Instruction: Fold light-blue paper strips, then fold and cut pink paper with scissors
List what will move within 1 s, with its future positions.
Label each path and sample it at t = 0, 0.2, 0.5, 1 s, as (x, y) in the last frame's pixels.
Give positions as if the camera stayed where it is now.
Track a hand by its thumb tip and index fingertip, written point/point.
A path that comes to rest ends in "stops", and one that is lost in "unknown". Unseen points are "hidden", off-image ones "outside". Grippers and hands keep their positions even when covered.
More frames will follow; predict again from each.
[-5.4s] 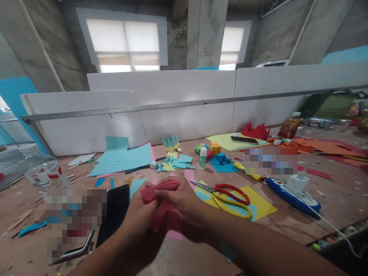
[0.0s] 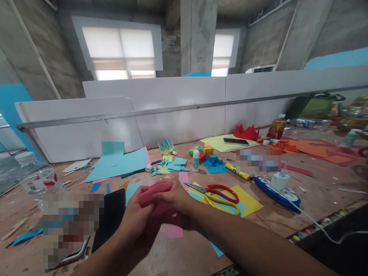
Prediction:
left hand: (162, 200)/(156, 192) (161, 199)/(155, 192) (161, 195)/(158, 195) (159, 194)/(163, 198)
right hand: (151, 196)/(151, 188) (152, 195)/(152, 182) (149, 195)/(153, 191) (154, 181)/(156, 177)

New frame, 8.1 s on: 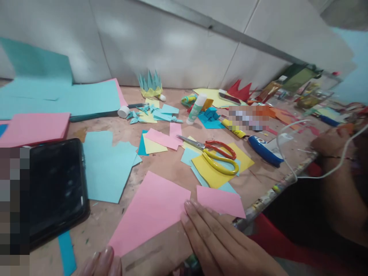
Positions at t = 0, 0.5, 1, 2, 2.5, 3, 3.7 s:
pink paper sheet: (149, 209) (146, 214) (137, 214) (165, 188) (162, 230) (158, 216) (176, 196)
right hand: (196, 242)/(183, 217) (177, 252)/(162, 217) (167, 244)/(173, 246) (164, 122)/(162, 136) (149, 157)/(159, 169) (180, 103)/(166, 125) (161, 130)/(160, 138)

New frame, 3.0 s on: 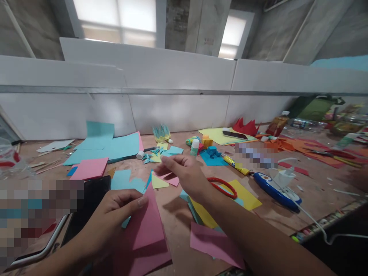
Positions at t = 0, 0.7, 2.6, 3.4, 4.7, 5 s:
pink paper sheet: (145, 232) (161, 222) (81, 160) (89, 164) (83, 167) (84, 168)
red and yellow scissors: (219, 189) (219, 189) hidden (150, 214) (156, 218) (156, 217)
left hand: (149, 197)/(147, 212) (157, 213)/(149, 233) (105, 175)/(121, 181) (117, 180)/(131, 187) (113, 185)/(124, 185) unknown
right hand: (157, 160)/(154, 169) (151, 172)/(154, 177) unknown

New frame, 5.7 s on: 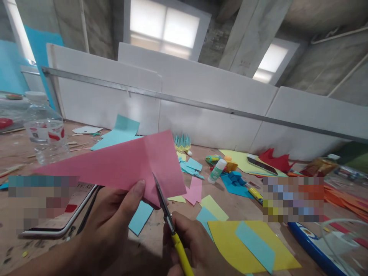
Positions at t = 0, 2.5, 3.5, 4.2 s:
pink paper sheet: (128, 166) hidden (143, 186) (143, 187)
right hand: outside/(169, 242) outside/(161, 235) outside/(156, 232) outside/(160, 239)

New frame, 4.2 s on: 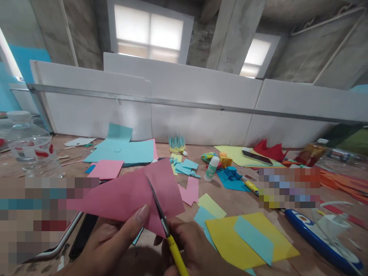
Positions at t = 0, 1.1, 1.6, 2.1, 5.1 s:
pink paper sheet: (131, 195) hidden (130, 204) (131, 204) (125, 167)
red and yellow scissors: (169, 236) (168, 238) (168, 237) (169, 236) (262, 252)
right hand: outside/(154, 245) (155, 274)/(157, 245) unknown

